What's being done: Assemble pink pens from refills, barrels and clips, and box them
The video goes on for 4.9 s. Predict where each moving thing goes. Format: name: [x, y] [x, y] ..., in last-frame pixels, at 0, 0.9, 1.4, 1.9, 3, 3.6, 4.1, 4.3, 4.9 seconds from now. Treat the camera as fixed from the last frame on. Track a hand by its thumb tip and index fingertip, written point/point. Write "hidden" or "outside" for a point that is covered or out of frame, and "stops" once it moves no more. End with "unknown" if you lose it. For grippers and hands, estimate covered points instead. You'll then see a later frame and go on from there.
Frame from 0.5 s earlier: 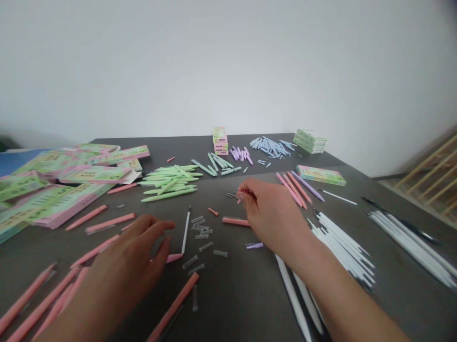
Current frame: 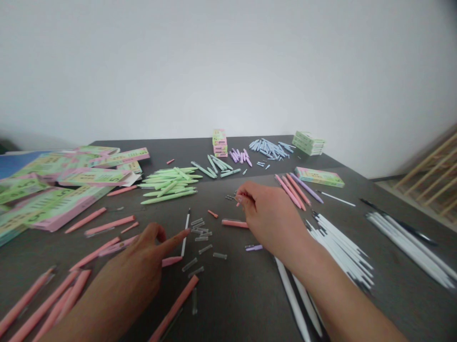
small pink pen plunger: [238, 203] [239, 204] [247, 214] hidden [195, 244] [190, 238] [188, 239] [187, 242] [186, 245]
left hand: [148, 260]/[188, 240] [178, 264]/[202, 248] [195, 272]/[200, 266] [185, 294]/[202, 297] [193, 261]/[188, 265] [188, 257]/[182, 266] [185, 259]/[182, 267] [185, 257]/[183, 266] [179, 257]/[179, 266]
right hand: [244, 197]/[240, 205] [243, 198]/[240, 203] [246, 211]/[248, 215] [249, 215]/[249, 221] [207, 236]/[196, 238] [203, 228]/[191, 233] [199, 233]/[186, 239] [196, 239]/[181, 241] [192, 241]/[182, 247]

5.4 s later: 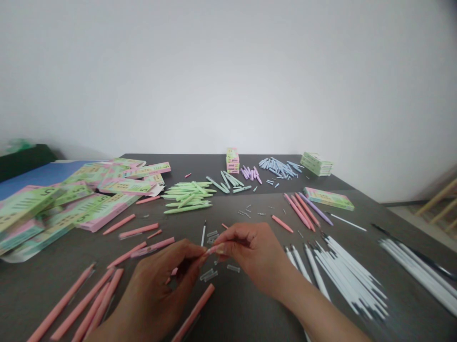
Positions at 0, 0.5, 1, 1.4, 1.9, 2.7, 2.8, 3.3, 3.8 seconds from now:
small pink pen plunger: [214, 249] [213, 250] [222, 241] [237, 225] [241, 222] [237, 229] [237, 234] [232, 301] [231, 309]
left hand: [207, 261]/[206, 268] [206, 263]/[207, 266] [207, 262]/[207, 271] [198, 272]/[202, 277] [198, 278]/[204, 280] [225, 303]/[223, 299] [225, 301]/[222, 298] [156, 234]/[158, 243] [161, 235]/[157, 234]
right hand: [217, 248]/[211, 252] [217, 245]/[213, 254] [229, 229]/[229, 245] [246, 217]/[244, 232] [247, 217]/[247, 228] [241, 228]/[238, 231] [238, 234]/[233, 238] [245, 289]/[231, 300] [244, 303]/[235, 306]

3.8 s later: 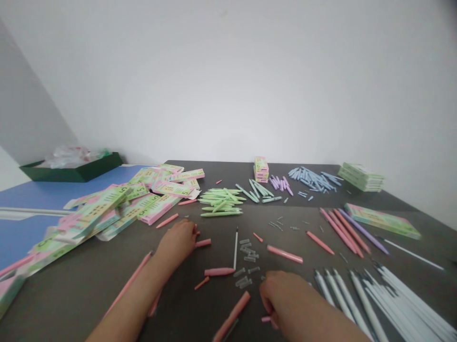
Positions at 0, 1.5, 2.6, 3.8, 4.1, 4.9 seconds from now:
small pink pen plunger: [268, 319] [272, 298] stops
small salmon pen plunger: hidden [259, 269] [250, 253] [245, 256] stops
small clear plastic sleeve: hidden [250, 279] [248, 259] stops
left hand: [200, 234]/[196, 232] [245, 283]/[248, 287] [246, 265]/[245, 270] [251, 263]/[251, 268] [250, 265]/[251, 273] [247, 265]/[251, 273]
right hand: [282, 317]/[272, 318] [276, 267]/[268, 273] [267, 251]/[257, 248] [264, 253]/[252, 255] [260, 255]/[249, 255] [257, 256]/[250, 261]

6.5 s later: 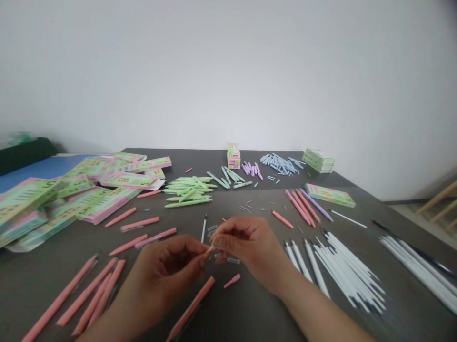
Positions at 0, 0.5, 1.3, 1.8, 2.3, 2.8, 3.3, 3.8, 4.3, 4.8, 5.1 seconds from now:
small salmon pen plunger: [211, 249] [211, 246] [211, 247] [211, 247] [212, 247] [214, 246] [214, 246] [216, 243] [214, 249] [206, 256] [204, 259]
small clear plastic sleeve: [208, 251] [207, 250] [207, 249] [207, 250] [208, 250] [212, 248] [213, 248] [211, 245] [208, 252] [201, 261] [198, 264]
left hand: [215, 257]/[215, 264] [212, 258]/[214, 262] [206, 263]/[210, 262] [205, 264]/[210, 264] [206, 263]/[213, 262] [209, 256]/[215, 259] [210, 258]/[215, 256] [150, 220]/[149, 234] [105, 298]/[101, 310] [114, 272]/[108, 273] [117, 273]/[110, 282]
right hand: [210, 239]/[213, 241] [215, 245]/[208, 245] [213, 246]/[209, 248] [215, 246]/[210, 251] [211, 244]/[216, 253] [215, 245]/[215, 253] [216, 246]/[214, 254] [223, 240]/[221, 250] [221, 247]/[215, 254] [215, 254]/[208, 259] [213, 257]/[204, 262]

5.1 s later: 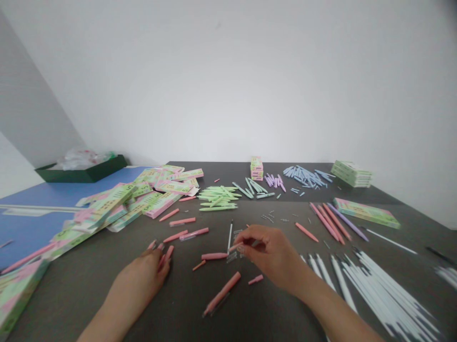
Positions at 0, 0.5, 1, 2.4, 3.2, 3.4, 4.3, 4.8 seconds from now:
small salmon pen plunger: [235, 247] [235, 247] [238, 239] [234, 232] hidden hidden hidden hidden
pink pen barrel with clear clip: [167, 256] [169, 257] [189, 256] [229, 242] [211, 227] [207, 226] [200, 225] [206, 227]
left hand: [172, 252]/[166, 260] [176, 250]/[170, 264] [199, 240]/[195, 246] [232, 236]/[236, 240] [221, 217]/[223, 218] [219, 214]/[220, 216] [213, 210]/[216, 213] [219, 215]/[218, 216]
right hand: [241, 246]/[235, 249] [241, 247]/[234, 250] [244, 237]/[238, 241] [241, 237]/[228, 228] [234, 246]/[228, 243] [231, 248]/[228, 245] [240, 222]/[241, 220] [226, 223]/[230, 218]

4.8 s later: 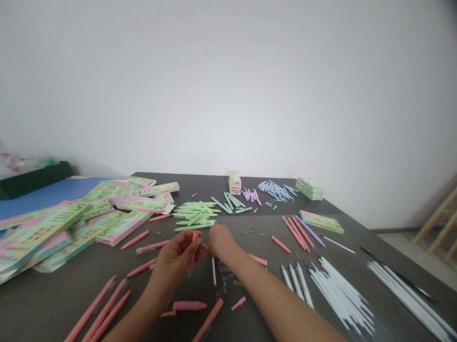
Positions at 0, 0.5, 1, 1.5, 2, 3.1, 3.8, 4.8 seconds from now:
pink pen barrel with clear clip: [193, 253] [195, 250] [211, 264] [212, 264] [211, 263] [213, 261] [220, 269] [214, 268]
white pen refill: [214, 267] [217, 253] [237, 233] [228, 244] [226, 247] [227, 246] [234, 256] [229, 258]
small metal spring: hidden hidden hidden hidden hidden [247, 229] [245, 241] [239, 250]
left hand: [205, 237]/[201, 238] [209, 240]/[206, 239] [224, 261]/[224, 253] [224, 260]/[224, 251] [222, 259]/[224, 258] [227, 259]/[226, 258] [234, 268]/[236, 267] [227, 268]/[231, 268]
right hand: [206, 244]/[210, 237] [211, 225]/[214, 220] [243, 222]/[249, 216] [234, 238]/[232, 228] [244, 231]/[242, 219] [251, 228]/[250, 232] [256, 236]/[246, 239] [244, 251]/[239, 235]

